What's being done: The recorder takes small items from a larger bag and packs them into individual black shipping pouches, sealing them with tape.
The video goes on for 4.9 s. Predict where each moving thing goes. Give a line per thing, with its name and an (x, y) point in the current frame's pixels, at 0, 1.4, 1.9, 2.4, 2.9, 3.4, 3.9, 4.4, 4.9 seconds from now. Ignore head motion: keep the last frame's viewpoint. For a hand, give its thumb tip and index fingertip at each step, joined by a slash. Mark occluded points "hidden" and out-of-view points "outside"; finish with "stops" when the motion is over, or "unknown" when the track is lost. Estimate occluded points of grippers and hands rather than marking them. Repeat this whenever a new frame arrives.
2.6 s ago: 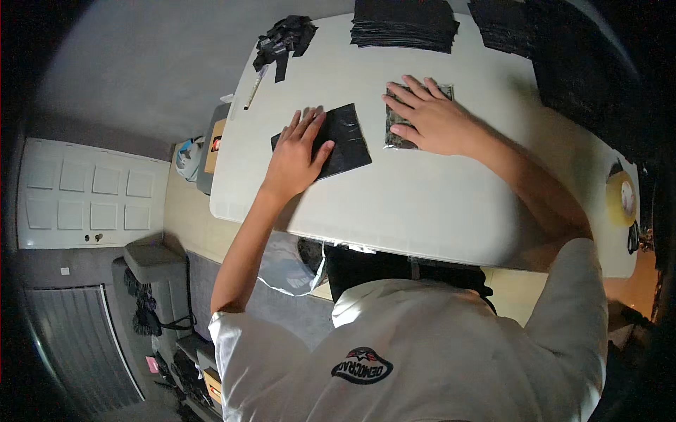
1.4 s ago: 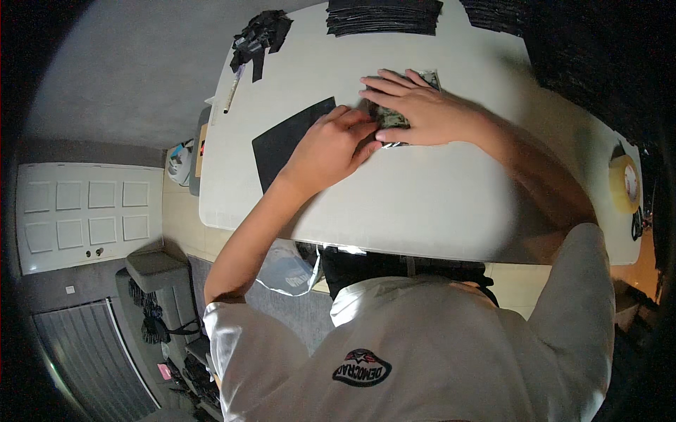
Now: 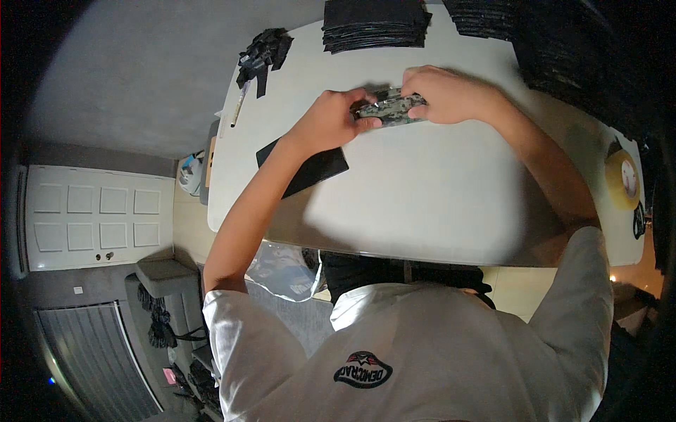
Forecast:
black plastic shipping pouch: (315, 167) (299, 153) (311, 145) (294, 138) (295, 140) (293, 134) (333, 140) (353, 140) (362, 141)
camouflage item in clear wrapper: (389, 108) (386, 95) (363, 106) (354, 108) (350, 114) (356, 111) (369, 117) hidden hidden
left hand: (377, 126)/(369, 105) (333, 144)/(330, 135) (313, 129)/(307, 118) (290, 125)/(284, 114) (278, 119)/(275, 106) (307, 130)/(307, 123) (324, 106)/(325, 99) (347, 102)/(349, 94) (360, 126)/(345, 103)
right hand: (414, 116)/(411, 104) (402, 95)/(400, 82) (384, 108)/(378, 90) (376, 108)/(369, 91) (376, 115)/(369, 95) (368, 105)/(363, 95) (376, 132)/(357, 114) (394, 130)/(377, 111) (392, 101)/(400, 106)

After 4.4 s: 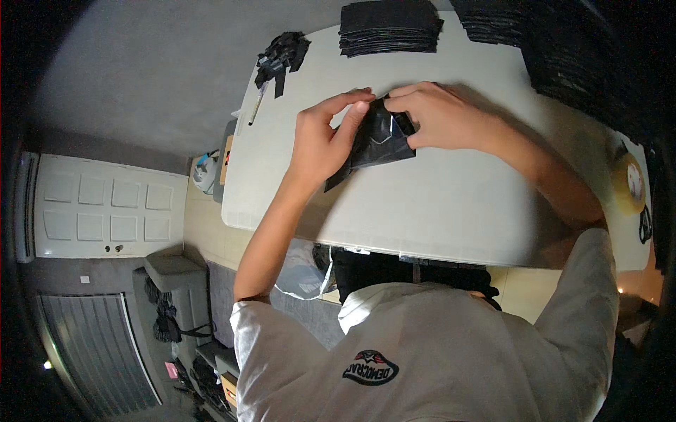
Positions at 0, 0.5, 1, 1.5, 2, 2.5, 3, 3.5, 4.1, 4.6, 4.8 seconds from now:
black plastic shipping pouch: (370, 139) (377, 142) (379, 151) (382, 147) (343, 129) (301, 172) (295, 184) (356, 38) (434, 5) (406, 26) (402, 4)
left hand: (364, 103)/(366, 95) (377, 127)/(362, 105) (370, 144)/(355, 110) (373, 134)/(360, 113) (324, 132)/(306, 126) (284, 159)/(280, 142) (273, 162)/(268, 148) (330, 1)/outside outside outside (393, 6)/outside
right hand: (408, 132)/(392, 113) (407, 104)/(415, 110) (423, 159)/(440, 153) (401, 107)/(409, 107) (354, 94)/(356, 89) (292, 148)/(276, 136) (288, 163)/(273, 145) outside outside outside outside

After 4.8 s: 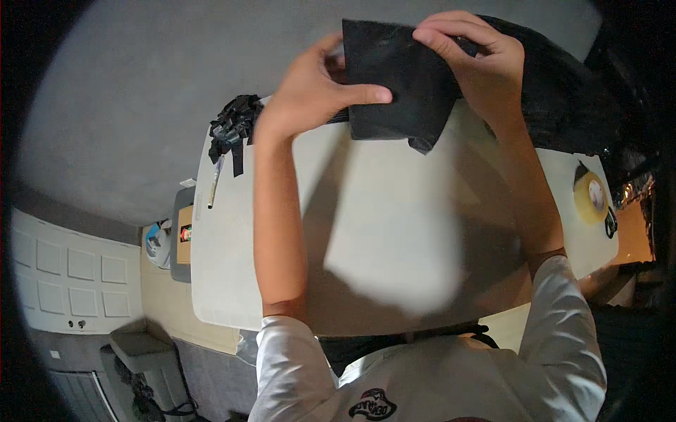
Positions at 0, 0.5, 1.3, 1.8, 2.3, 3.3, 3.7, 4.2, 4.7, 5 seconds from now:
black plastic shipping pouch: (398, 79) (363, 41) (384, 52) (364, 56) (371, 69) (394, 58) (397, 64) (409, 33) (397, 92) (371, 143)
left hand: (388, 81)/(370, 45) (379, 53)/(349, 25) (378, 46)/(359, 33) (333, 23)/(336, 31) (350, 34)/(342, 37) (373, 92)/(361, 70) (375, 107)/(363, 77) (401, 80)/(390, 79) (355, 192)/(331, 139) (324, 234)/(275, 160)
right hand: (416, 39)/(416, 23) (401, 66)/(394, 60) (407, 49)/(403, 46) (396, 91)/(395, 76) (403, 50)/(394, 35) (446, 22)/(441, 37) (446, 25)/(439, 23) (480, 5)/(464, 13) (399, 56)/(414, 66) (374, 131)/(376, 114)

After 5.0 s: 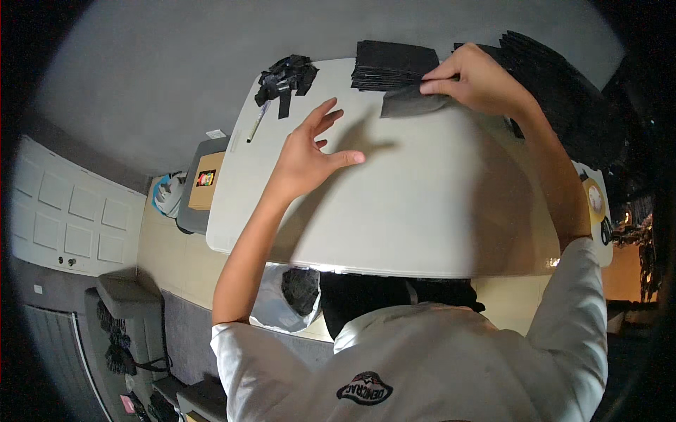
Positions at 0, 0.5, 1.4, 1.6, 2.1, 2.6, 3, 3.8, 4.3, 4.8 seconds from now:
black plastic shipping pouch: (417, 98) (390, 138) (389, 173) (390, 174) (392, 180) (389, 194) (390, 193) (396, 196) stops
left hand: (367, 163)/(332, 101) (388, 152)/(385, 138) (378, 139)/(368, 134) (374, 143)/(366, 140) (359, 154)/(354, 139) (359, 200)/(361, 198) (363, 201)/(361, 196) (375, 208)/(369, 205) (365, 195)/(369, 196) (368, 203)/(373, 190)
right hand: (423, 88)/(423, 80) (395, 114)/(389, 88) (393, 206)/(394, 161) (394, 202)/(394, 156) (403, 185)/(387, 156) (393, 198)/(390, 158) (393, 205)/(394, 168) (398, 217)/(395, 172) (394, 222)/(392, 171) (392, 223)/(394, 170)

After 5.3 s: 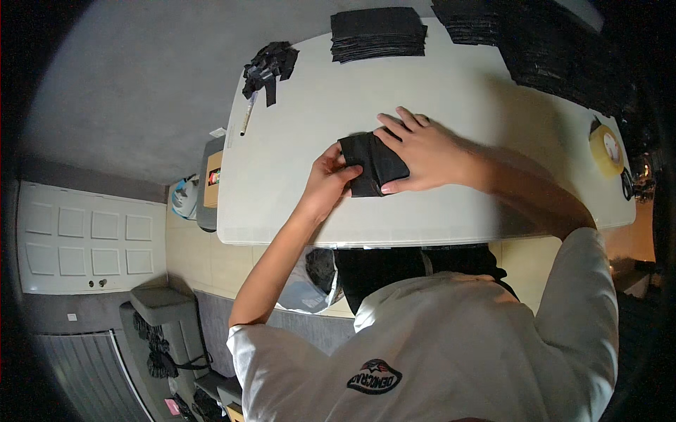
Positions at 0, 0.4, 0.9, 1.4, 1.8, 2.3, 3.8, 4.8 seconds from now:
black plastic shipping pouch: (387, 159) (386, 159) (385, 160) (385, 155) (344, 98) (358, 107) (345, 105) (346, 131)
left hand: (360, 171)/(359, 148) (357, 171)/(352, 147) (357, 168)/(346, 146) (345, 151)/(318, 104) (335, 122)/(281, 80) (323, 105)/(320, 108) (315, 98)/(318, 98) (315, 118)/(316, 132)
right hand: (391, 186)/(386, 129) (387, 190)/(381, 129) (379, 192)/(363, 140) (362, 141)/(362, 116) (362, 82)/(357, 78) (357, 89)/(358, 82) (354, 86)/(354, 84) (365, 102)/(394, 101)

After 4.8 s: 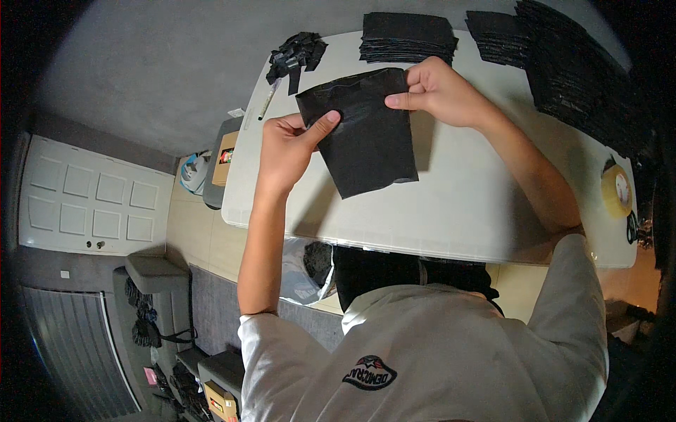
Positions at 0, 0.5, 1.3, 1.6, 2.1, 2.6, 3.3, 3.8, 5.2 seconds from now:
black plastic shipping pouch: (363, 131) (365, 114) (368, 143) (368, 141) (366, 136) (365, 136) (352, 143) (354, 145) (334, 133)
left hand: (335, 114)/(334, 128) (334, 117)/(333, 114) (341, 186)/(353, 171) (344, 187)/(353, 172) (363, 173)/(348, 161) (355, 162)/(345, 137) (350, 162)/(342, 127) (348, 148)/(338, 118) (389, 118)/(364, 96)
right hand: (387, 106)/(415, 109) (393, 92)/(400, 87) (421, 154)/(409, 154) (418, 154)/(409, 146) (405, 153)/(418, 146) (401, 145)/(419, 142) (356, 148)/(346, 114) (359, 147)/(351, 121) (367, 146)/(350, 118)

